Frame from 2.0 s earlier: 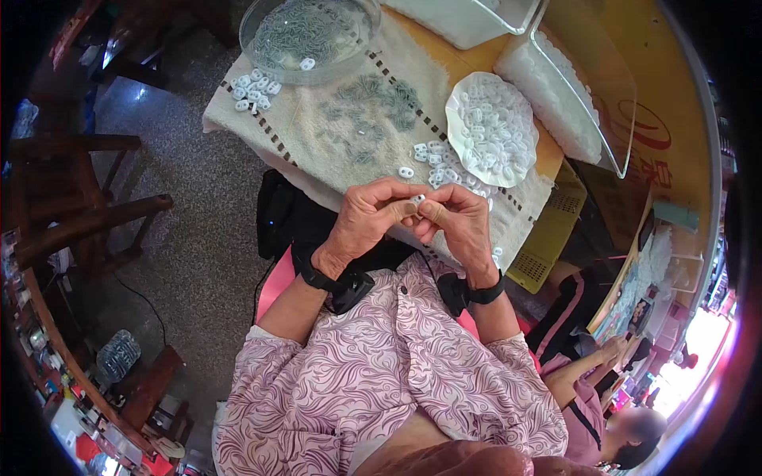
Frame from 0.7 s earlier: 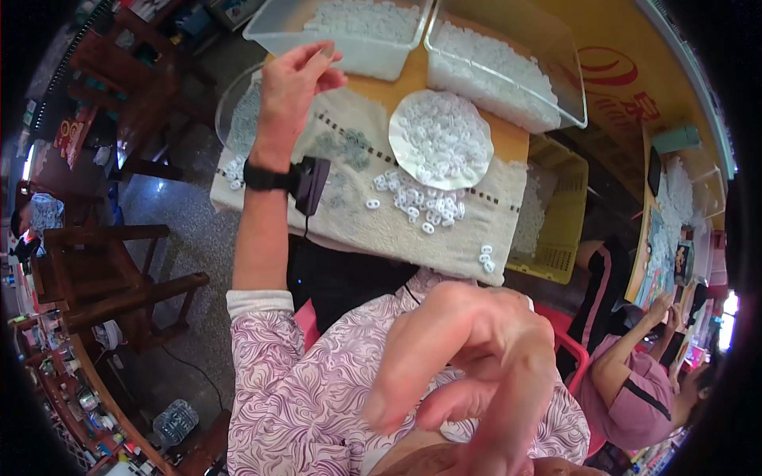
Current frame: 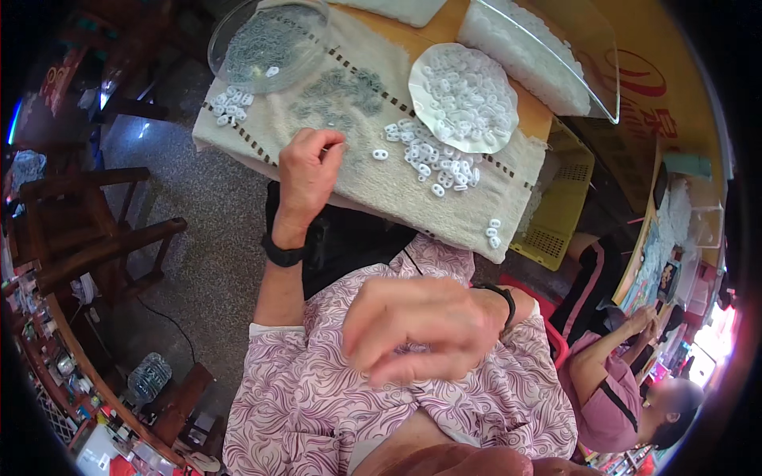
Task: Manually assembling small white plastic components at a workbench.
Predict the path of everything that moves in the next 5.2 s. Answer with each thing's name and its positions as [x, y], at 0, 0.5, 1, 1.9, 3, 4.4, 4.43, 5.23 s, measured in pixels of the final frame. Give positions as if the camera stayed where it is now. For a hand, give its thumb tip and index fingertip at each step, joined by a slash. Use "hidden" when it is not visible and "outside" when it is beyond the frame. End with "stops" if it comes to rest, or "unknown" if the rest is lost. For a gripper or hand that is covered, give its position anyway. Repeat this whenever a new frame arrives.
small white plastic insert: hidden hidden hidden hidden [430, 180] [431, 197] [430, 197] [434, 186]
left hand: [339, 148]/[341, 138] [334, 148]/[341, 142] [343, 150]/[341, 147] [379, 159]/[378, 150] [393, 174]/[401, 164] [423, 196]/[430, 201] [423, 197]/[429, 201] [401, 169]/[403, 161]
right hand: [395, 390]/[372, 375] [386, 270]/[377, 260] [374, 268]/[369, 256] [424, 203]/[423, 194] [433, 183]/[433, 182] [435, 206]/[435, 197] [435, 205]/[435, 196] [439, 190]/[436, 180]

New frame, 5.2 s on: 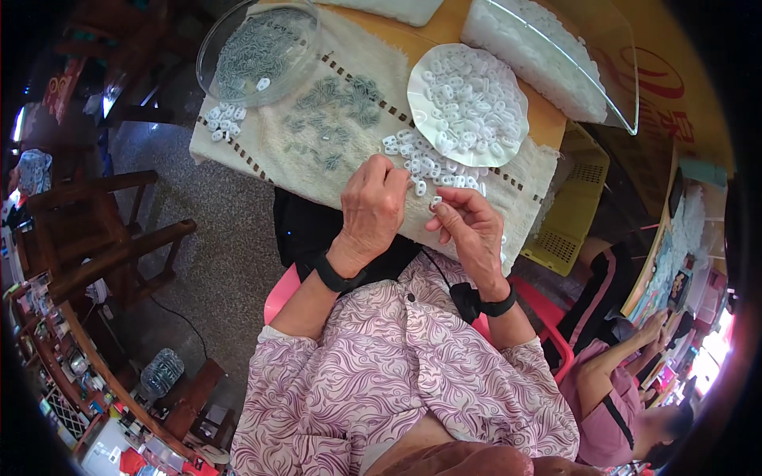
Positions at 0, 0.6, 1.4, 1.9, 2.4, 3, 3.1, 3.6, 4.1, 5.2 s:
small white plastic insert: [436, 202] [422, 198] [415, 200] [413, 201] [409, 205] [417, 200] [417, 201] [443, 192] [471, 192] [443, 202]
left hand: [402, 183]/[404, 176] [398, 194]/[399, 180] [400, 201]/[403, 188] [401, 205]/[404, 193] [397, 205]/[400, 198] [403, 203]/[401, 199] [403, 204]/[400, 201] [399, 198]/[398, 195] [417, 200]/[417, 186] [407, 206]/[415, 181]
right hand: [440, 207]/[438, 195] [430, 203]/[426, 193] [422, 203]/[419, 196] [420, 209]/[421, 201] [415, 213]/[415, 207] [426, 208]/[421, 199] [424, 208]/[421, 200] [448, 201]/[444, 192] [477, 201]/[476, 188] [449, 213]/[448, 201]

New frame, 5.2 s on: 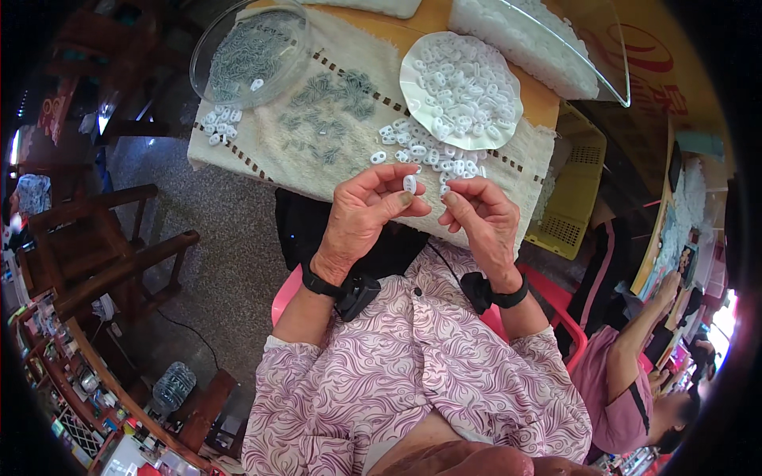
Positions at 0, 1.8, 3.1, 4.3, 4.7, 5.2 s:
small white plastic insert: [444, 188] [440, 184] [429, 190] [419, 188] stops
right hand: [451, 199]/[448, 187] [447, 193]/[444, 181] [437, 197]/[434, 186] [427, 195]/[426, 185] stops

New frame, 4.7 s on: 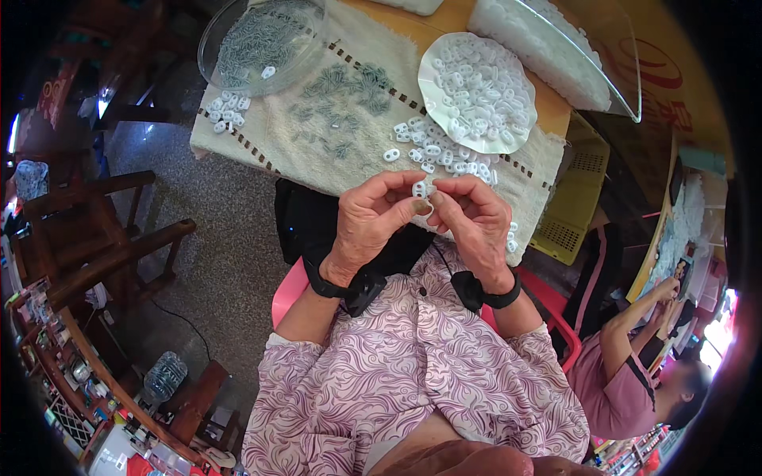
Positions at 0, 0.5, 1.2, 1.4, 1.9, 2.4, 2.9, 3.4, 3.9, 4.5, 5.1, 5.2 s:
white oval two-hole plastic housing: [419, 189] [423, 192] [423, 207] [421, 213] [418, 209] [419, 199] [420, 205] [420, 207] [403, 181] outside hidden hidden
small white plastic insert: [431, 189] [430, 191] [430, 208] [427, 214] [424, 210] [424, 199] [424, 206] hidden hidden hidden hidden hidden
left hand: [418, 204]/[421, 177] [420, 206]/[424, 181] [418, 215]/[426, 196] [416, 218]/[426, 200] [416, 215]/[424, 198] [415, 210]/[422, 188] [418, 211]/[428, 193] [420, 209]/[429, 195] [405, 189]/[410, 172] outside [394, 120]/[392, 117] [397, 157]/[395, 153]
right hand: [438, 197]/[437, 188] [437, 199]/[436, 189] [436, 210]/[436, 208] [433, 214]/[434, 212] [429, 210]/[429, 210] [432, 204]/[427, 201] [433, 202]/[433, 204] [428, 201]/[431, 206] [428, 191]/[424, 194] [468, 190]/[462, 193] [484, 196]/[483, 195] [476, 202]/[475, 200]

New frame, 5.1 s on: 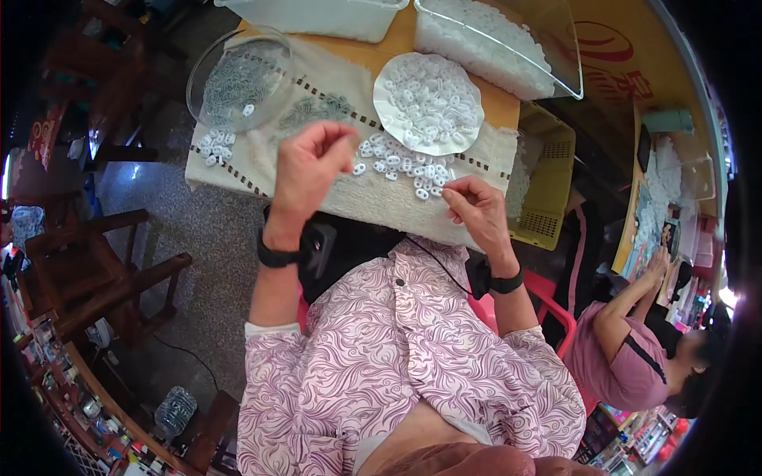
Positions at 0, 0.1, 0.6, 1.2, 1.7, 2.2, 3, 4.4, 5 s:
small white plastic insert: hidden hidden hidden [395, 183] [386, 198] [391, 204] [400, 203] [414, 203] [413, 203]
left hand: [354, 139]/[353, 136] [363, 169]/[361, 167] [373, 201]/[369, 195] [371, 196]/[374, 189] [378, 199]/[381, 199] [384, 204]/[392, 209] [352, 205]/[351, 205] [301, 175]/[297, 169] [347, 192]/[353, 190]
right hand: [447, 194]/[446, 193] [440, 201]/[440, 199] [405, 185]/[406, 178] [396, 184]/[399, 190] [394, 198]/[394, 204] [403, 215]/[394, 201] [408, 205]/[405, 203] [420, 201]/[415, 203] [420, 201]/[416, 197]

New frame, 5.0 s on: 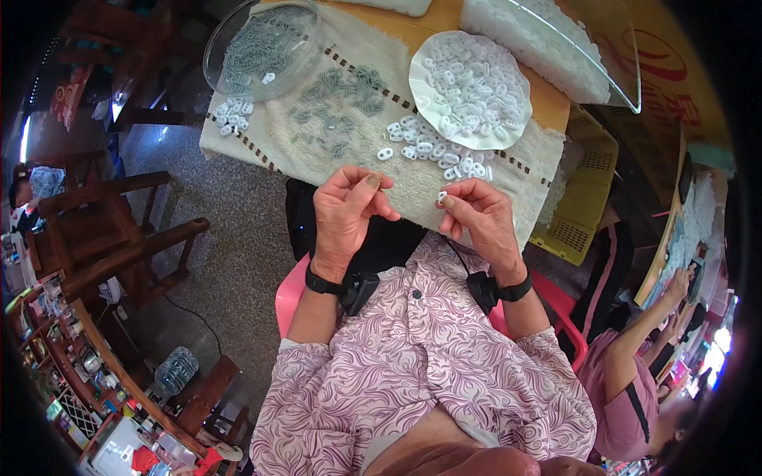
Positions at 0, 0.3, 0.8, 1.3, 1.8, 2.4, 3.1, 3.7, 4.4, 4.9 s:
small white plastic insert: [442, 198] [437, 193] [430, 188] [421, 186] stops
left hand: [369, 177]/[376, 176] [365, 171]/[372, 167] [399, 186]/[407, 177] [402, 187]/[410, 182] [405, 184]/[408, 171] [409, 186]/[409, 173] [409, 186]/[413, 180] [413, 182]/[411, 187] stops
right hand: [450, 197]/[445, 191] [444, 196]/[440, 192] [438, 192]/[432, 185] [431, 188]/[425, 184] [430, 188]/[427, 184] [431, 189]/[428, 184] [430, 191]/[428, 185] [430, 191]/[430, 187] [437, 184]/[428, 176] [431, 190]/[429, 182]

